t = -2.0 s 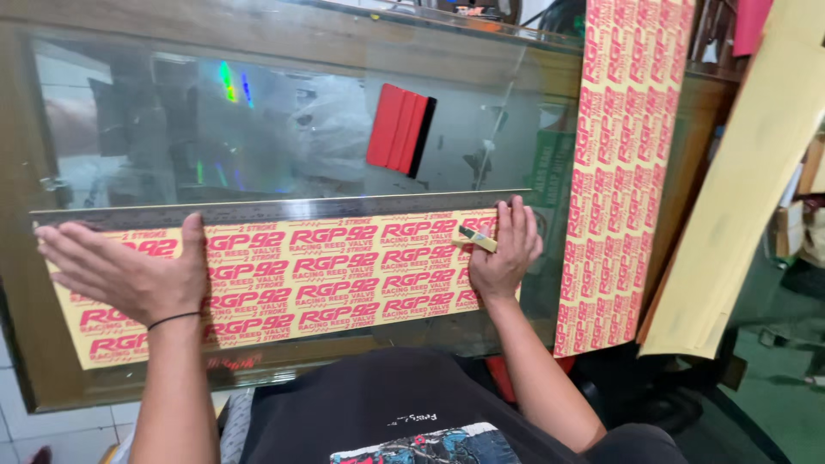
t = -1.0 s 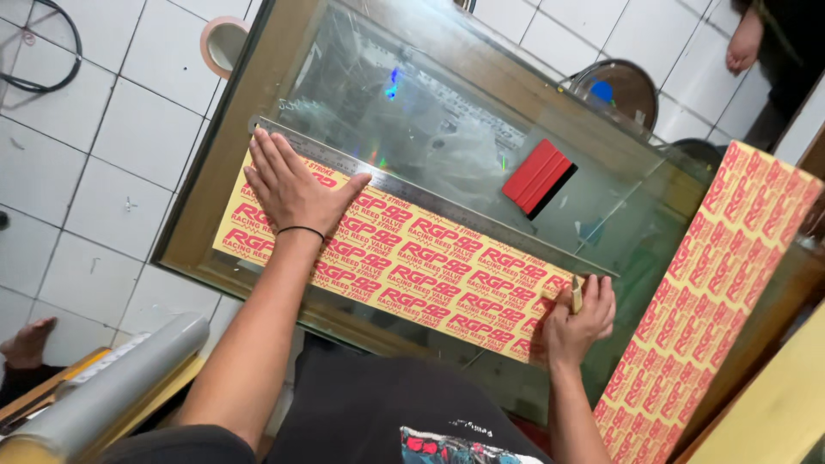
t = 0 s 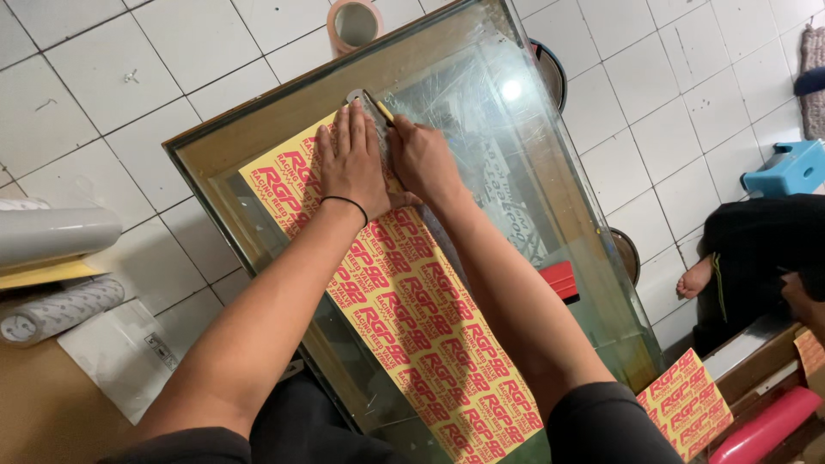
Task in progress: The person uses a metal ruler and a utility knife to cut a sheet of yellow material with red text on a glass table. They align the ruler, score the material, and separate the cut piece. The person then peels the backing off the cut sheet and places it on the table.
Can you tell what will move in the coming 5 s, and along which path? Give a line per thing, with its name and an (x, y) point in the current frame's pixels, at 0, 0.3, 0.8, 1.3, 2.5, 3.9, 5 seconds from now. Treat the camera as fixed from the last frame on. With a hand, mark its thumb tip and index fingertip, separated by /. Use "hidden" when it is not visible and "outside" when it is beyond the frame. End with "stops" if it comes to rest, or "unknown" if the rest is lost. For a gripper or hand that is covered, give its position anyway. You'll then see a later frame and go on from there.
long metal ruler: (442, 240) (445, 243) (444, 239) (448, 244) (444, 241) (460, 274) (461, 275)
yellow utility knife: (383, 111) (384, 115) (415, 161) (464, 239) (481, 267) (506, 311) (569, 424)
yellow sheet with red text: (397, 286) (400, 290) (401, 287) (401, 287) (392, 277) (421, 317) (424, 323)
left hand: (411, 204)/(368, 116) (411, 204)/(368, 118) (427, 197)/(369, 110) (426, 199)/(368, 109) (480, 293)/(442, 230) (537, 377)/(486, 305) (535, 378)/(488, 306)
right hand: (392, 133)/(393, 132) (394, 137)/(395, 137) (420, 179)/(429, 191) (471, 258)/(480, 265) (488, 290)/(488, 283) (524, 327)/(521, 329) (576, 446)/(574, 425)

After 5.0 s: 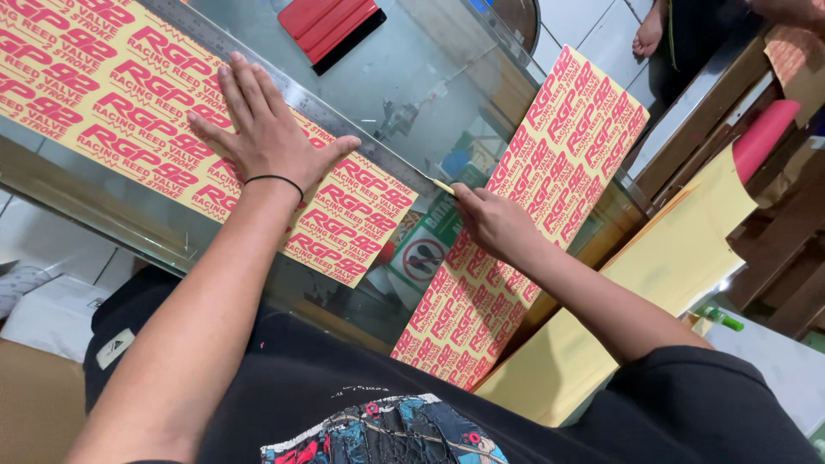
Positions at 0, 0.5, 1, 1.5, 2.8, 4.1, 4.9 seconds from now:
long metal ruler: (226, 48) (212, 39) (197, 73) (164, 53) (180, 62) stops
yellow utility knife: (445, 188) (466, 200) (363, 108) (366, 103) (420, 116) (393, 143) outside
yellow sheet with red text: (168, 113) (147, 107) (134, 84) (108, 57) (163, 97) (171, 89) (182, 97)
thin trimmed strip: hidden hidden hidden hidden (388, 140) (379, 124) outside
left hand: (361, 140)/(252, 64) (362, 142)/(252, 64) (336, 199)/(246, 117) (284, 164)/(239, 96) (357, 123)/(347, 119) (354, 125)/(351, 105) outside
right hand: (456, 207)/(454, 189) (475, 217)/(472, 201) (377, 133)/(383, 125) (385, 132)/(391, 122) (400, 128)/(423, 114) (369, 135)/(371, 139) outside

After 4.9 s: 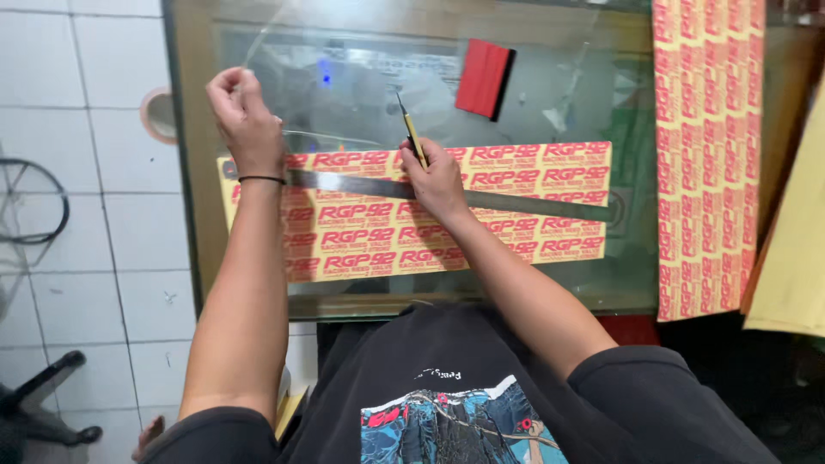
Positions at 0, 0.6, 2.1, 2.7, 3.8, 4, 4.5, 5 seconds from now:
long metal ruler: (415, 191) (399, 194) (423, 193) (424, 187) (435, 191) (440, 194) (440, 203) (487, 193)
yellow utility knife: (412, 133) (277, 160) (334, 190) (406, 185) (439, 193) (458, 195) (460, 200) (534, 228)
yellow sheet with red text: (419, 213) (419, 213) (419, 213) (419, 213) (422, 213) (427, 213) (419, 202) (410, 231)
thin trimmed strip: (251, 62) (132, 199) hidden hidden hidden hidden hidden hidden
left hand: (244, 77)/(245, 78) (75, 195)/(82, 193) (250, 230)/(244, 234) (170, 230)/(166, 242) (287, 239)/(266, 231) (259, 247)/(231, 236) (402, 234)/(387, 218) (417, 246)/(383, 223)
right hand: (405, 150)/(402, 151) (269, 178)/(274, 178) (342, 205)/(339, 189) (406, 203)/(414, 183) (454, 216)/(462, 197) (464, 214)/(469, 188) (472, 223)/(479, 204) (517, 247)/(520, 220)

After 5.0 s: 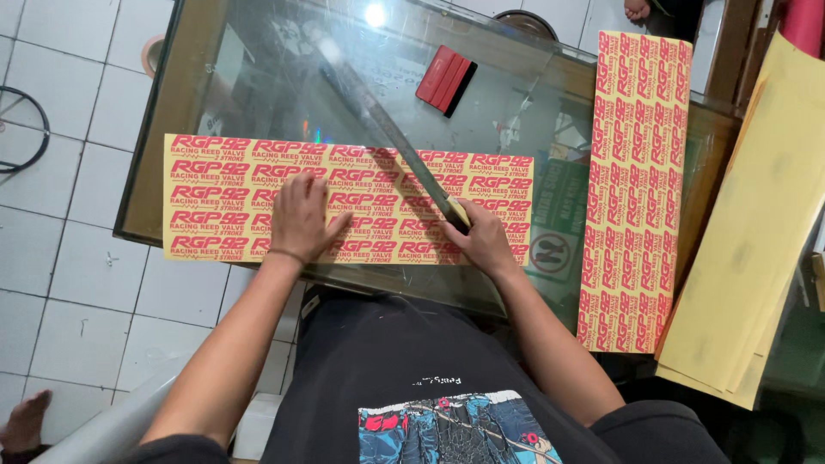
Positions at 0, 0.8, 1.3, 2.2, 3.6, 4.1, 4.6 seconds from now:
long metal ruler: (425, 178) (458, 152) (373, 133) (356, 143) (338, 110) (343, 117) (342, 116)
yellow utility knife: (459, 213) (487, 213) (417, 178) (394, 166) (468, 209) stops
yellow sheet with red text: (351, 202) (343, 146) (288, 127) (337, 184) (335, 162) stops
left hand: (353, 215)/(326, 185) (326, 162)/(282, 143) (254, 141)/(247, 146) (298, 193)/(286, 211) (273, 72)/(221, 47) (267, 71)/(208, 46) (270, 71)/(208, 43)
right hand: (440, 226)/(448, 204) (461, 213)/(476, 200) (404, 197)/(412, 172) (396, 180)/(396, 158) (472, 204)/(482, 190) stops

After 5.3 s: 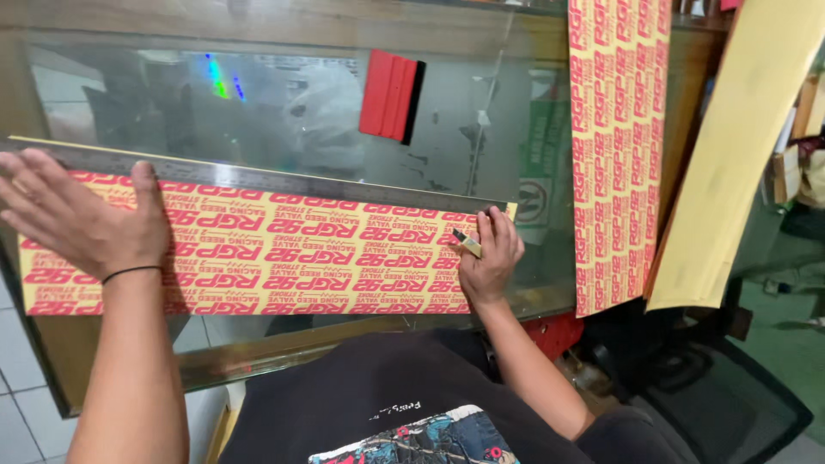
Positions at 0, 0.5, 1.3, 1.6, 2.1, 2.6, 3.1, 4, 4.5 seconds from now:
long metal ruler: (251, 178) (265, 181) (260, 180) (272, 180) (271, 180) (267, 180) (250, 178) (255, 180) (271, 181)
yellow sheet with red text: (264, 242) (267, 246) (279, 240) (288, 239) (287, 239) (285, 240) (270, 238) (273, 235) (279, 241)
left hand: (142, 164)/(26, 151) (140, 162)/(53, 163) (132, 159)/(17, 149) (147, 160)/(22, 150) (142, 162)/(24, 152) (144, 160)/(28, 150) (138, 158)/(22, 149) (138, 158)/(9, 150) (141, 161)/(22, 154)

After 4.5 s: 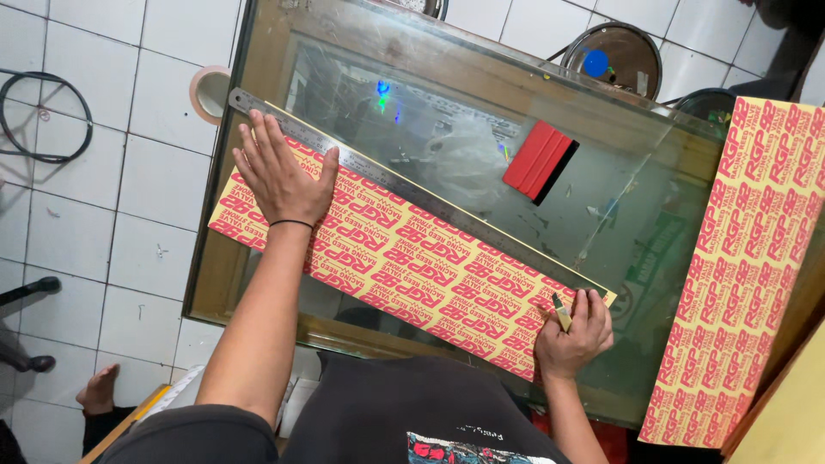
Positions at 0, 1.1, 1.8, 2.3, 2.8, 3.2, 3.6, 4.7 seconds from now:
long metal ruler: (419, 197) (418, 197) (375, 174) (398, 190) (407, 188) (411, 188) (415, 193) (438, 214)
yellow utility knife: (562, 313) (562, 313) (431, 168) (283, 97) (288, 110) (379, 163) (405, 170) (399, 166)
yellow sheet with red text: (404, 247) (403, 247) (375, 248) (383, 254) (391, 253) (398, 251) (402, 256) (384, 263)
left hand: (339, 149)/(270, 118) (342, 149)/(272, 115) (353, 164)/(266, 111) (354, 165)/(266, 113) (348, 152)/(265, 104) (357, 150)/(265, 102) (356, 157)/(279, 108) (473, 229)/(395, 183)
right hand: (565, 310)/(579, 292) (564, 311)/(579, 292) (425, 190)/(439, 147) (299, 112)/(320, 118) (310, 118)/(328, 137) (399, 174)/(415, 183) (422, 179)/(439, 186) (422, 173)/(435, 181)

